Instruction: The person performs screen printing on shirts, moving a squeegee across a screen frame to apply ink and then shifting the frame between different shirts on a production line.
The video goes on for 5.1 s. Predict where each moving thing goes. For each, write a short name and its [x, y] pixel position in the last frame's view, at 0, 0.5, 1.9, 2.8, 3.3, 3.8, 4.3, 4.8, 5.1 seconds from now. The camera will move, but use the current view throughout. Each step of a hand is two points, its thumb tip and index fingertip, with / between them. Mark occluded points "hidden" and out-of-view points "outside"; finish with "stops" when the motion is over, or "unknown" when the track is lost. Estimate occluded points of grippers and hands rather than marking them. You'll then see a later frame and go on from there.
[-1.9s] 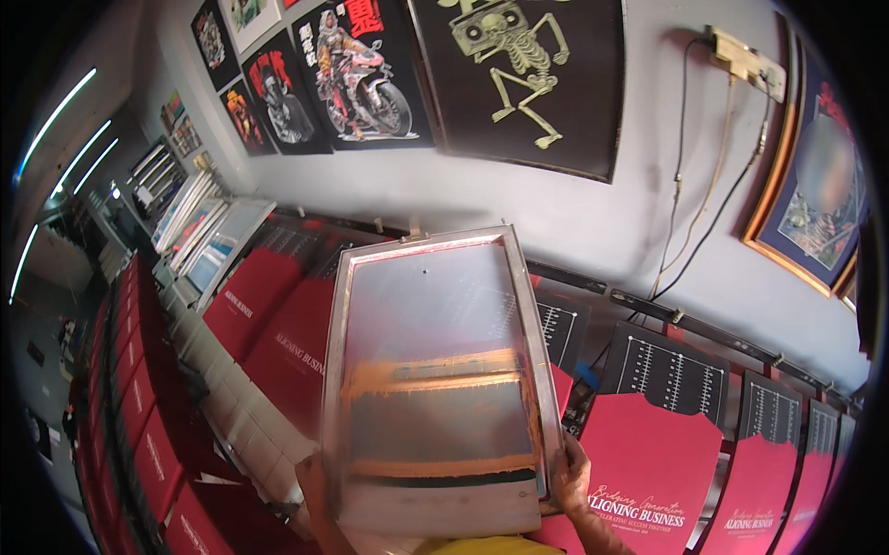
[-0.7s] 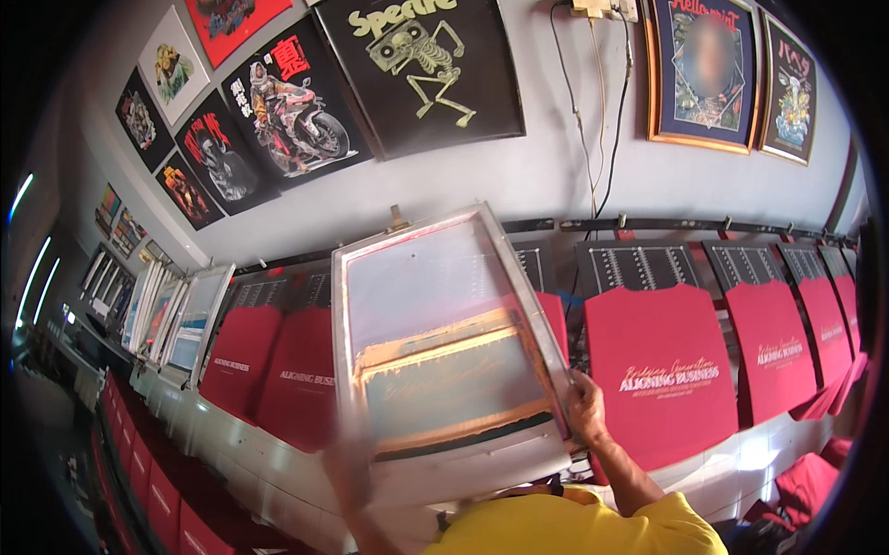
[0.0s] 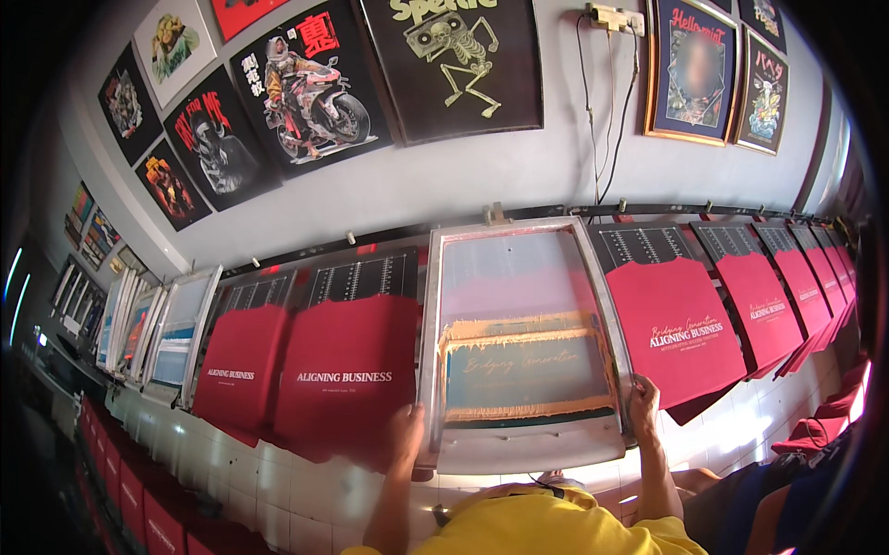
metal-handled squeegee: [531, 445] [533, 433] [542, 432] [542, 432] [542, 432] [537, 434] [532, 420] [530, 334] [525, 333]
left hand: [419, 404]/[417, 416] [418, 400]/[419, 406] [408, 399]/[407, 411] [406, 414]/[403, 417] [411, 411]/[414, 420] [449, 442]/[454, 444] [525, 458]/[538, 463] [530, 455]/[536, 467] [527, 464]/[531, 473]
right hand: [637, 387]/[632, 377] [631, 374]/[627, 365] [665, 337]/[662, 331] [622, 372]/[619, 354] [622, 374]/[622, 352] [573, 454]/[564, 425] [572, 424]/[563, 415] [554, 342]/[549, 330] [547, 337]/[544, 326]

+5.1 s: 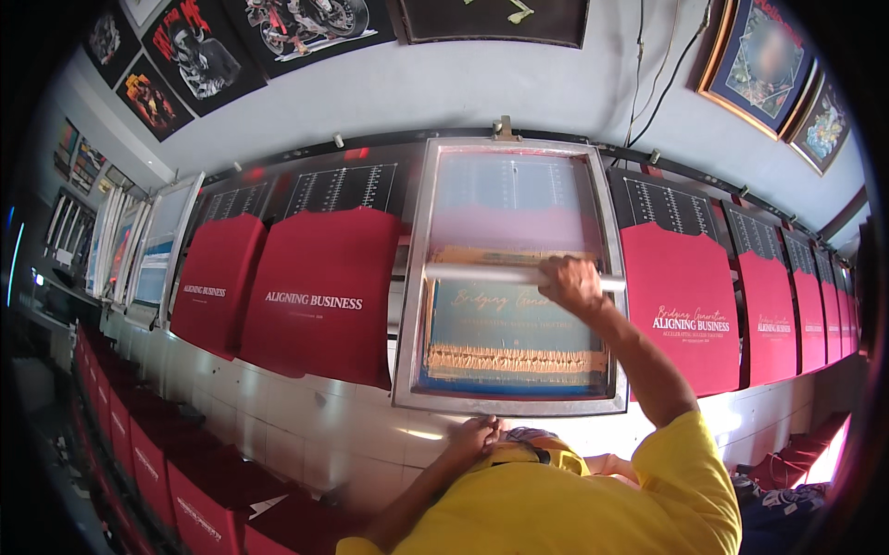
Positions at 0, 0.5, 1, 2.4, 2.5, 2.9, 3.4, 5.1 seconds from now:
metal-handled squeegee: [522, 275] [520, 356] [516, 360] [514, 339] [509, 374] [513, 340] [519, 296] [488, 409]
left hand: [497, 421]/[499, 433] [498, 414]/[501, 428] [446, 370]/[449, 353] [428, 339]/[440, 331] [429, 370]/[440, 360] [434, 336]/[446, 327] [436, 295]/[443, 291] [391, 332]/[387, 342]
right hand: [546, 284]/[546, 271] [547, 365]/[551, 351] [558, 360]/[556, 349] [583, 347]/[584, 343] [581, 377]/[580, 373] [579, 346]/[579, 343] [584, 305]/[583, 302] [665, 349]/[642, 322]

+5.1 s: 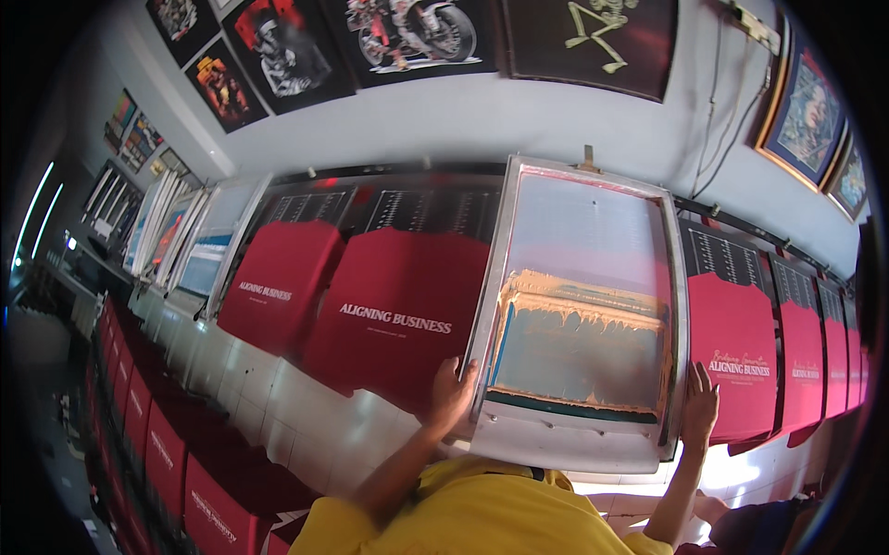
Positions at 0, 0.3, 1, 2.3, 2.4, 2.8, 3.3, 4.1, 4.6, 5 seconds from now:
aluminum screen printing frame with gold ink: [583, 302] [505, 300] [416, 280] stops
metal-handled squeegee: [563, 440] [479, 438] [390, 390] [375, 388] [374, 386] [370, 373] [405, 297] [381, 370] [379, 360] [374, 370]
left hand: [476, 361]/[465, 370] [383, 357]/[386, 362] [315, 321]/[314, 337] [328, 405]/[333, 413] [345, 419]/[351, 424] [376, 412]/[393, 423] [375, 415]/[373, 424] [354, 404]/[364, 417] [330, 349]/[332, 343] [326, 356]/[332, 350]
right hand: [719, 387]/[699, 363] [638, 372]/[624, 362] [519, 345]/[524, 334] [407, 421]/[394, 395] [407, 411]/[395, 391] [398, 390]/[393, 379] [426, 306]/[423, 299] [406, 381]/[404, 376] [438, 377]/[436, 370] [434, 394]/[431, 386]

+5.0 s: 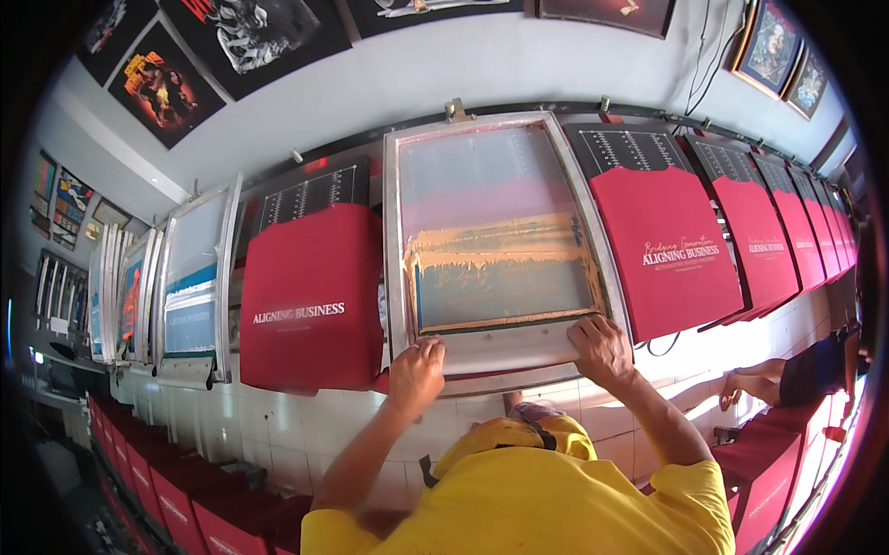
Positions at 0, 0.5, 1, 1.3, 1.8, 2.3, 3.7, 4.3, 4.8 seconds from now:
aluminum screen printing frame with gold ink: [493, 240] [493, 240] [493, 240] [493, 240] [493, 240] [493, 240] [493, 233] [343, 269] [307, 272]
metal-handled squeegee: [507, 348] [491, 249] [507, 342] [496, 267] [517, 340] [515, 357] [526, 361] [361, 397] [323, 383]
left hand: [432, 359]/[439, 348] [415, 264]/[424, 253] [426, 354]/[438, 340] [420, 282]/[430, 274] [455, 356]/[455, 344] [464, 391]/[456, 365] [400, 335]/[395, 338] [265, 361]/[269, 360] [241, 353]/[245, 357]
right hand: [583, 344]/[579, 337] [560, 247]/[557, 240] [582, 333]/[578, 327] [568, 263]/[564, 258] [586, 341]/[586, 311] [571, 374]/[580, 338] [634, 295]/[630, 303] [491, 335]/[491, 331] [431, 329]/[436, 324]

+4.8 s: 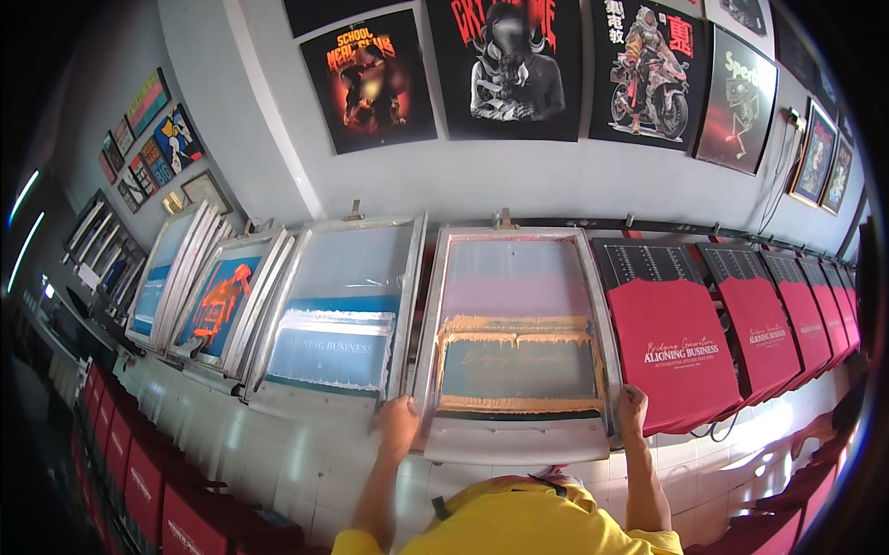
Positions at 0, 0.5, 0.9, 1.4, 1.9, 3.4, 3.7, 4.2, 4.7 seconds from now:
metal-handled squeegee: [517, 440] [514, 438] [514, 441] [513, 442] [507, 445] [513, 425] [514, 402] [519, 340] [518, 376]
left hand: [410, 400]/[409, 406] [410, 402]/[406, 407] [409, 404]/[408, 407] [410, 407]/[406, 412] [403, 452]/[411, 461] [501, 459]/[517, 470] [502, 454]/[513, 468] [504, 458]/[504, 474] [504, 458]/[502, 475]
right hand: [624, 391]/[622, 388] [620, 390]/[620, 386] [617, 394]/[615, 389] [616, 393]/[616, 388] [615, 395]/[613, 389] [543, 441]/[537, 427] [544, 414]/[539, 399] [538, 348]/[539, 337] [546, 390]/[547, 378]

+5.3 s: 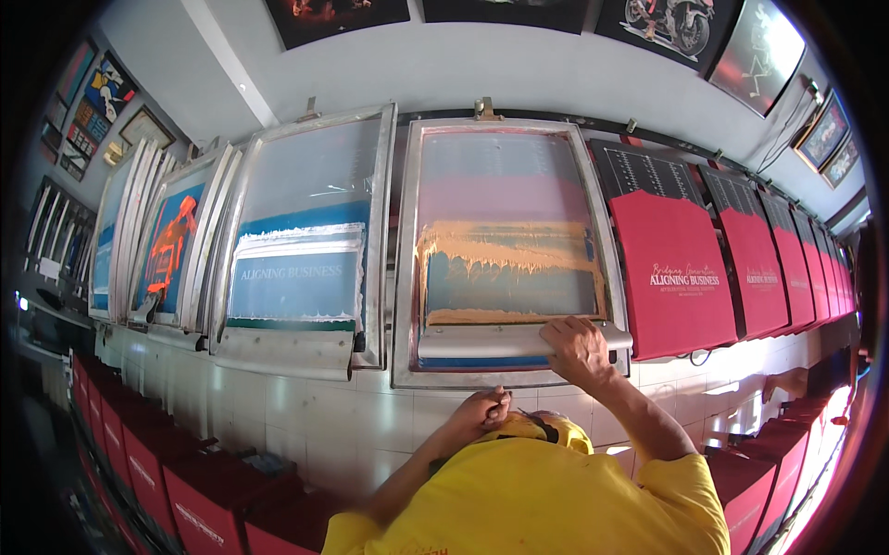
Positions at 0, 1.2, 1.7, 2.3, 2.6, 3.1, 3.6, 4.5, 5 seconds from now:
aluminum screen printing frame with gold ink: [506, 241] [506, 241] [506, 241] [506, 241] [506, 241] [506, 241] [506, 241] [499, 236] [491, 229]
metal-handled squeegee: [517, 341] [523, 329] [513, 260] [517, 342] [512, 301] [512, 246] [519, 365] stops
left hand: [504, 389]/[502, 404] [439, 336]/[445, 321] [432, 272]/[439, 264] [432, 351]/[437, 340] [434, 314]/[439, 304] [430, 252]/[434, 250] [447, 369]/[449, 353] [429, 326]/[397, 309] [422, 306]/[394, 299]
right hand: [554, 342]/[551, 334] [590, 334]/[587, 327] [577, 268]/[575, 266] [587, 351]/[582, 341] [582, 318]/[578, 310] [579, 250]/[576, 247] [578, 368]/[582, 356] [619, 311]/[625, 301] [614, 307]/[616, 311]

